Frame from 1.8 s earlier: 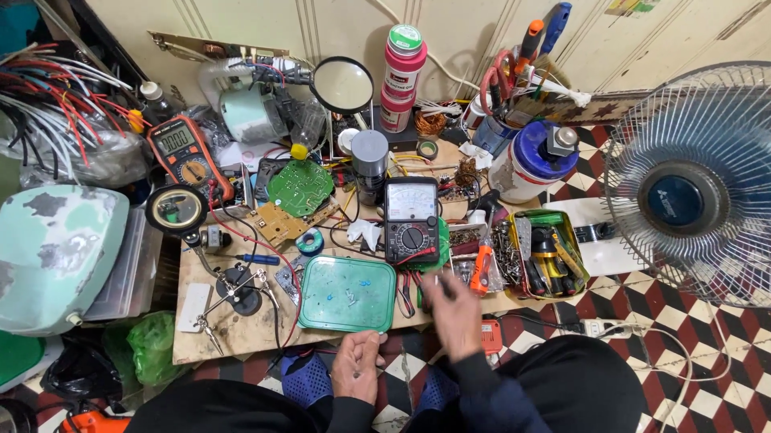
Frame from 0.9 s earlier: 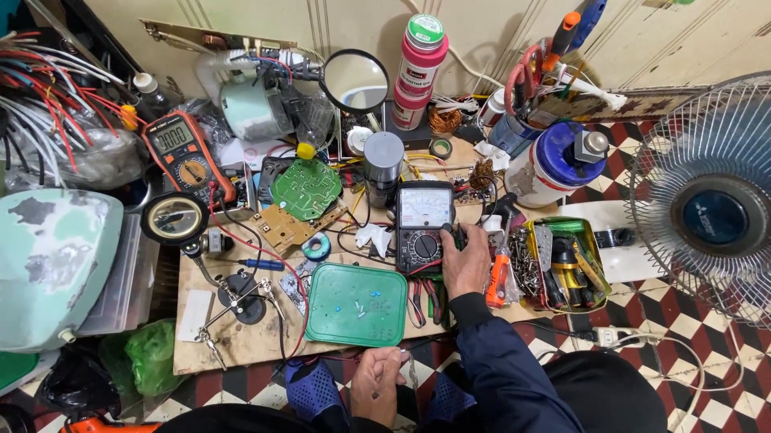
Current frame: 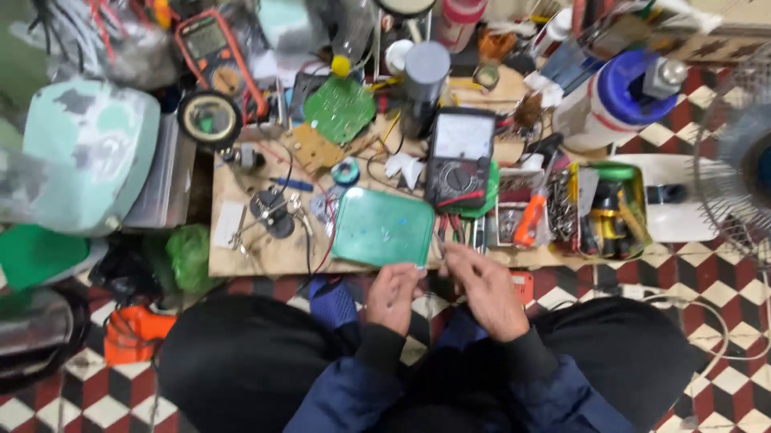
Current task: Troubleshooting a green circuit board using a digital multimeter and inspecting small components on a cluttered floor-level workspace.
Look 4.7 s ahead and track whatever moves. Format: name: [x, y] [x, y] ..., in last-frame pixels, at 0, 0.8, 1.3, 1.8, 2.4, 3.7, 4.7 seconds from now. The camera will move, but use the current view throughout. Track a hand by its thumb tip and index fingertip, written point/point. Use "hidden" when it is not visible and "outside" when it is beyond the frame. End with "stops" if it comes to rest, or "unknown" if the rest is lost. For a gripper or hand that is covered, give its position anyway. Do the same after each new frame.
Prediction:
tiny electronic component with wire leads: [420, 269] [432, 279] [431, 281] [431, 281] [430, 279] [437, 280] [425, 272]
left hand: [416, 269]/[414, 267] [423, 285]/[425, 278] [422, 283]/[424, 280] [421, 282]/[424, 281] [421, 281]/[423, 279] [426, 280]/[432, 280] [419, 271]/[420, 271]
right hand: [456, 252]/[446, 246] [442, 294]/[430, 282] [439, 294]/[428, 287] [439, 294]/[427, 288] [439, 291]/[426, 285] [494, 163]/[510, 160] [486, 230]/[475, 224]

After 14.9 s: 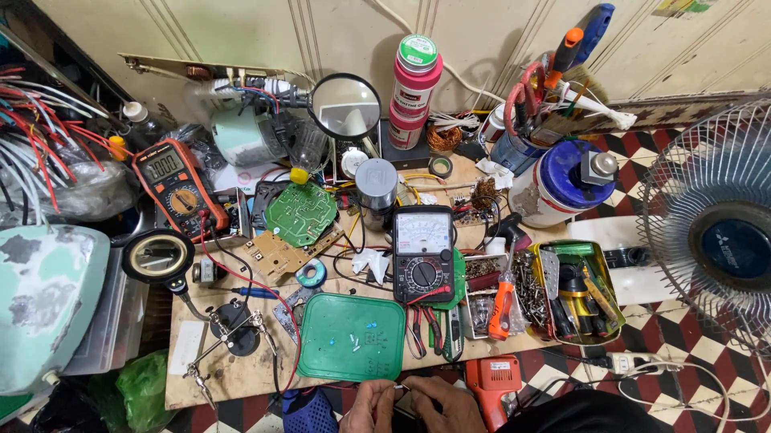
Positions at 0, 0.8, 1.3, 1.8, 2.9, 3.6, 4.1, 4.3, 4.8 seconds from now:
tiny electronic component with wire leads: [399, 386] [400, 387] [400, 388] [401, 389] [408, 408] [410, 411] [411, 411] [408, 409] [408, 406]
left hand: [387, 395]/[391, 390] [389, 395]/[391, 390] [389, 395]/[392, 390] [388, 392]/[394, 388] [397, 407]/[395, 393] [400, 411]/[399, 400] [399, 412]/[399, 406] stops
right hand: [419, 401]/[408, 386] [418, 402]/[408, 388] [418, 403]/[409, 388] [419, 402]/[410, 389] [424, 422]/[413, 407] [423, 424]/[411, 412] [424, 422]/[409, 409] [423, 422]/[410, 410] [425, 415]/[409, 405]

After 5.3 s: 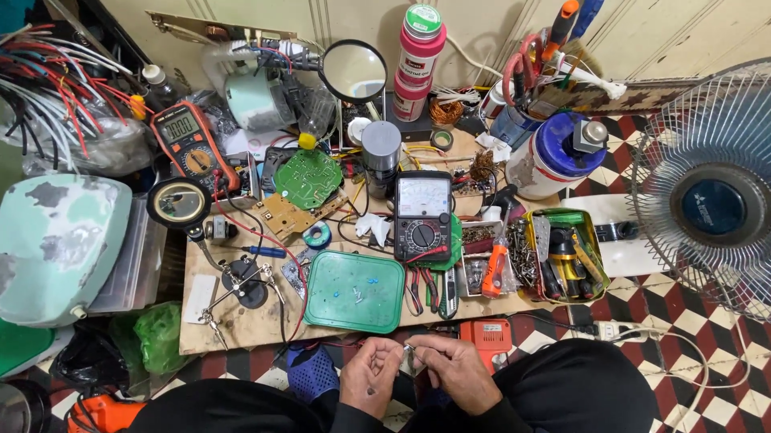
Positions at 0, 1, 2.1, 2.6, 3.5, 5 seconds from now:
red multimeter test probe: hidden [377, 374] [375, 371] [373, 371] hidden [396, 347]
tiny electronic component with wire leads: [408, 349] [403, 348] [401, 347] [397, 345] [392, 355] hidden
left hand: [399, 353]/[399, 357] [395, 356]/[394, 357] [394, 353]/[393, 355] [391, 353]/[390, 352] [381, 360]/[383, 356] [338, 296]/[341, 285]
right hand: [424, 353]/[409, 348] [420, 352]/[406, 346] [419, 350]/[407, 345] [414, 348]/[401, 344] [405, 359]/[392, 350] [392, 361]/[381, 364]

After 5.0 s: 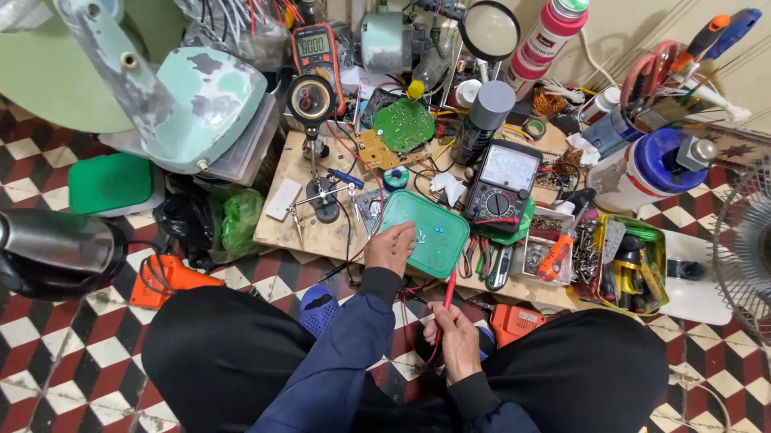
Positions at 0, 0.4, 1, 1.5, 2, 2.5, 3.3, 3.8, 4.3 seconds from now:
red multimeter test probe: [448, 297] [460, 298] [439, 306] [451, 310] [391, 326] [399, 330] [460, 292] [459, 285] [450, 275]
black multimeter test probe: hidden hidden [393, 330] [393, 330] [398, 311] [409, 296] [501, 291] [467, 283] [451, 278]
left hand: [410, 234]/[414, 227] [392, 239]/[393, 225] [405, 232]/[405, 226] [397, 233]/[393, 233] [373, 260]/[371, 249] [381, 253]/[380, 243] [418, 266]/[420, 260] [415, 273]/[418, 267] [415, 278]/[416, 263]
right hand: [442, 307]/[429, 308] [450, 305]/[443, 303] [435, 314]/[428, 312] [443, 326]/[438, 320] [393, 333]/[408, 332] [402, 341]/[408, 335] [447, 295]/[443, 296] [444, 285]/[438, 285] [439, 276]/[429, 281]

